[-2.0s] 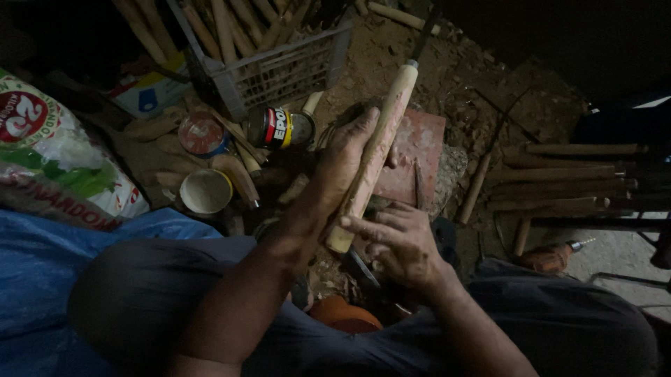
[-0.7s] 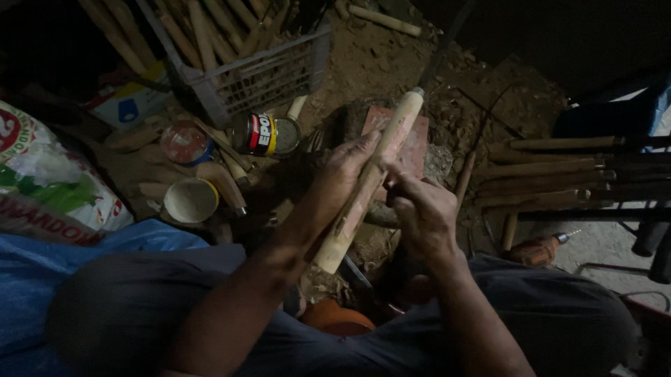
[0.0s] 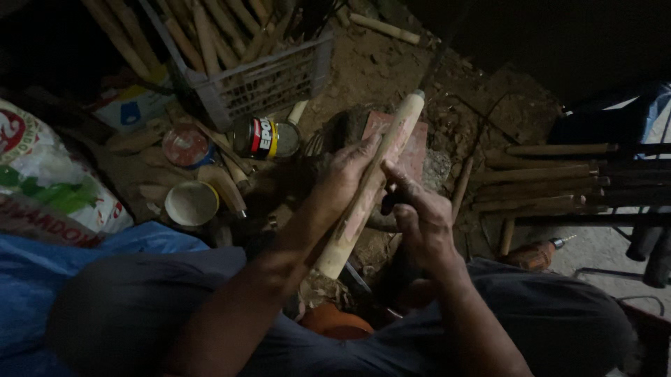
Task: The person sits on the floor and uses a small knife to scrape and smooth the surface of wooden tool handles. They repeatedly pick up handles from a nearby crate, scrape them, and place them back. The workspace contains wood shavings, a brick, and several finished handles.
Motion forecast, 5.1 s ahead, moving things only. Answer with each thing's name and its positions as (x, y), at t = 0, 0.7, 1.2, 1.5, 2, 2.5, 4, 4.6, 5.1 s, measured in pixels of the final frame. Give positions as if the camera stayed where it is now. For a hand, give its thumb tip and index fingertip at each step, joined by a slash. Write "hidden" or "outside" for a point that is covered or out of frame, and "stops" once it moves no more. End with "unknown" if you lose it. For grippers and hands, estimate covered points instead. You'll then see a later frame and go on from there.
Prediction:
sickle with pale wooden handle: (386, 157) (387, 155) (386, 151) (381, 149) (385, 148) (376, 136) (347, 147) (347, 178) (346, 178)
small putty knife: (404, 185) (404, 185) (404, 185) (404, 185) (404, 185) (406, 190) (402, 176) (396, 174) (390, 182)
left hand: (369, 139)/(393, 140) (370, 135)/(398, 130) (366, 129)/(394, 148) (363, 124)/(395, 143) (366, 124)/(397, 145) (358, 118)/(383, 143) (340, 131)/(353, 144) (347, 160)/(355, 173) (346, 159)/(356, 172)
right hand: (404, 204)/(393, 163) (385, 208)/(381, 166) (383, 224)/(378, 172) (403, 218)/(387, 181) (379, 228)/(375, 188) (409, 188)/(413, 183) (409, 188)/(407, 176) (405, 188)/(400, 175) (399, 192)/(391, 181)

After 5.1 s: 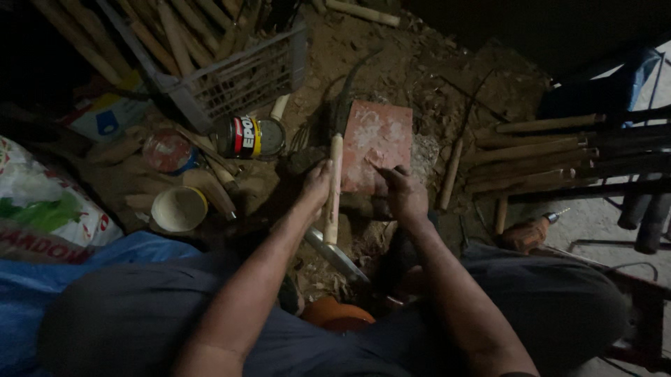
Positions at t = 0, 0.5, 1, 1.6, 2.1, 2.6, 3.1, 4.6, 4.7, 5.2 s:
sickle with pale wooden handle: (335, 171) (345, 142) (359, 143) (374, 147) stops
small putty knife: (380, 171) (379, 167) (375, 176) (390, 200) (398, 172) (405, 159) (384, 191) (377, 221) (379, 231) (383, 218)
left hand: (333, 151)/(345, 163) (334, 120)/(352, 139) (343, 120)/(371, 142) (354, 123)/(385, 140) (364, 129)/(395, 133) (361, 133)/(386, 134) (356, 134)/(381, 141) (355, 131)/(387, 133) (353, 129)/(386, 131) (353, 124)/(388, 144)
right hand: (390, 179)/(381, 169) (394, 185)/(400, 158) (391, 195)/(385, 177) (412, 214)/(413, 188) (419, 186)/(416, 165) (426, 174)/(422, 155) (407, 205)/(394, 188) (393, 242)/(393, 226) (391, 247)/(391, 232) (405, 245)/(400, 219)

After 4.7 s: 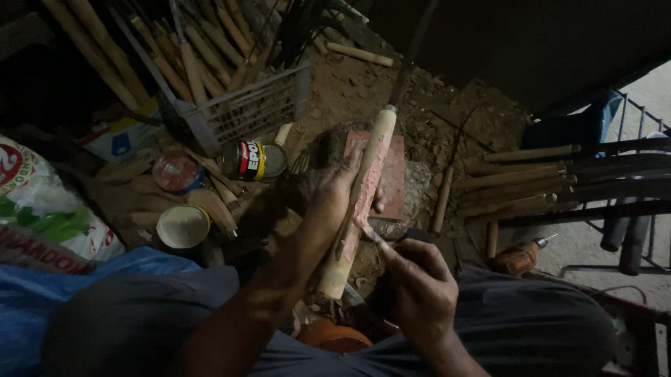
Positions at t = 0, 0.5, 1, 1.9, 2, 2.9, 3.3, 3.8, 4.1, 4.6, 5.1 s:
sickle with pale wooden handle: (369, 173) (371, 172) (372, 172) (370, 171) (366, 173) (355, 168) stops
small putty knife: (376, 239) (381, 227) (373, 249) (391, 184) (394, 174) (394, 194) (362, 203) (350, 231) (349, 244) (374, 200) (357, 221)
left hand: (352, 151)/(381, 154) (352, 147)/(383, 166) (355, 150)/(385, 164) (359, 152)/(381, 166) (358, 154)/(377, 164) (349, 147)/(368, 155) (346, 145)/(368, 157) (340, 143)/(364, 153) (336, 142)/(366, 149) (344, 145)/(371, 147) (341, 144)/(364, 149)
right hand: (387, 262)/(387, 247) (400, 260)/(395, 236) (393, 273)/(385, 251) (413, 206)/(406, 188) (414, 195)/(409, 177) (397, 207)/(388, 190) (385, 217)/(372, 200) (377, 247)/(360, 228) (374, 259)/(363, 241) (394, 218)/(387, 201) (384, 234)/(372, 217)

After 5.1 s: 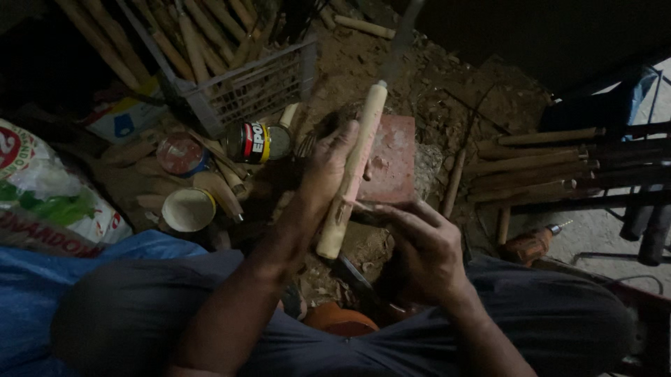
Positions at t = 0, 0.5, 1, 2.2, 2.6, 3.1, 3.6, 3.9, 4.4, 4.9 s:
sickle with pale wooden handle: (362, 147) (361, 145) (363, 145) (355, 138) (341, 133) (354, 137) (374, 146) stops
small putty knife: (364, 207) (364, 193) (369, 215) (370, 161) (343, 205) (357, 215) (383, 182) (403, 157) (400, 164) (382, 193)
left hand: (349, 126)/(372, 132) (345, 126)/(372, 140) (350, 124)/(374, 125) (344, 119)/(361, 116) (327, 114)/(350, 128) (334, 116)/(362, 133) (356, 125)/(388, 121) (360, 126)/(392, 120) (365, 128)/(388, 116) (360, 128)/(387, 130)
right hand: (392, 221)/(380, 204) (383, 219)/(375, 199) (396, 240)/(386, 219) (395, 174)/(386, 158) (380, 214)/(356, 200) (391, 224)/(384, 207) (406, 193)/(401, 176) (424, 176)/(423, 161) (417, 182)/(415, 163) (403, 203)/(395, 190)

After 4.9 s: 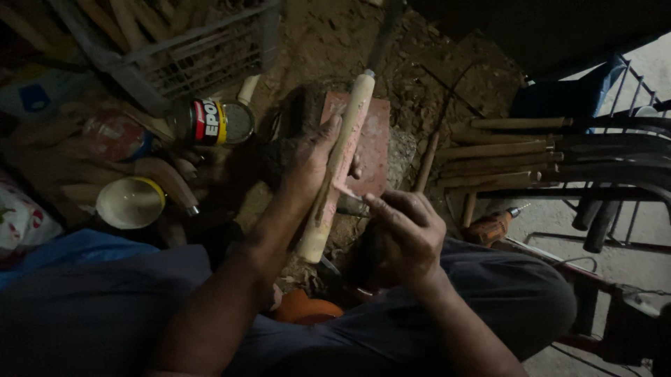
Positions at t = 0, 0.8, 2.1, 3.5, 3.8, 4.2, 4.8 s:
sickle with pale wooden handle: (348, 139) (341, 133) (337, 134) (321, 122) (319, 125) (325, 129) (340, 146)
small putty knife: (352, 195) (350, 213) (339, 214) (341, 205) (335, 219) (337, 215) (343, 202)
left hand: (330, 119)/(360, 119) (323, 110)/(357, 115) (324, 112)/(354, 117) (299, 100)/(330, 113) (299, 99)/(328, 109) (304, 105)/(333, 117) (327, 124)/(352, 146)
right hand: (374, 205)/(366, 193) (369, 230)/(366, 211) (371, 220)/(359, 208) (364, 222)/(359, 208) (357, 232)/(351, 218) (362, 223)/(355, 209) (370, 214)/(362, 197)

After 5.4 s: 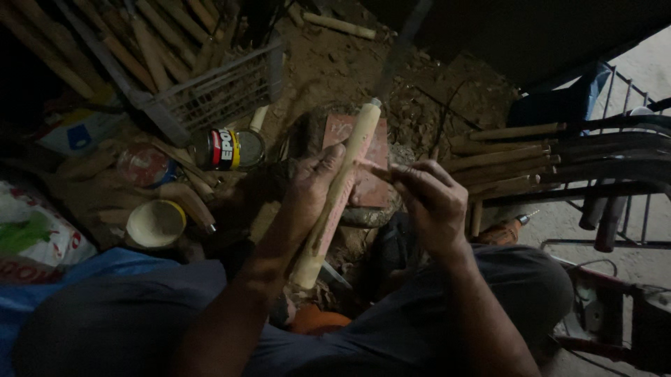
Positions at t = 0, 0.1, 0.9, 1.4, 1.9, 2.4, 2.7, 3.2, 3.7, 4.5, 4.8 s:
sickle with pale wooden handle: (348, 168) (349, 169) (352, 170) (347, 167) (351, 172) (348, 171) (342, 165) (349, 169) (344, 166) (336, 159) (338, 159)
small putty knife: (376, 171) (380, 165) (391, 149) (371, 192) (381, 160) (380, 163) (378, 185) (379, 157) (362, 186) (335, 230) (372, 191)
left hand: (336, 147)/(364, 148) (338, 150)/(365, 146) (342, 153)/(363, 144) (331, 147)/(361, 146) (334, 150)/(362, 168) (329, 147)/(362, 160) (324, 145)/(356, 160) (330, 147)/(361, 160) (328, 143)/(358, 161) (317, 137)/(352, 138) (323, 138)/(353, 151)
right hand: (395, 180)/(394, 165) (400, 177)/(400, 161) (410, 164)/(409, 150) (388, 193)/(382, 183) (399, 173)/(399, 160) (397, 176)/(396, 164) (389, 192)/(385, 180) (400, 175)/(397, 161) (381, 196)/(377, 184) (360, 238)/(352, 228) (385, 198)/(381, 190)

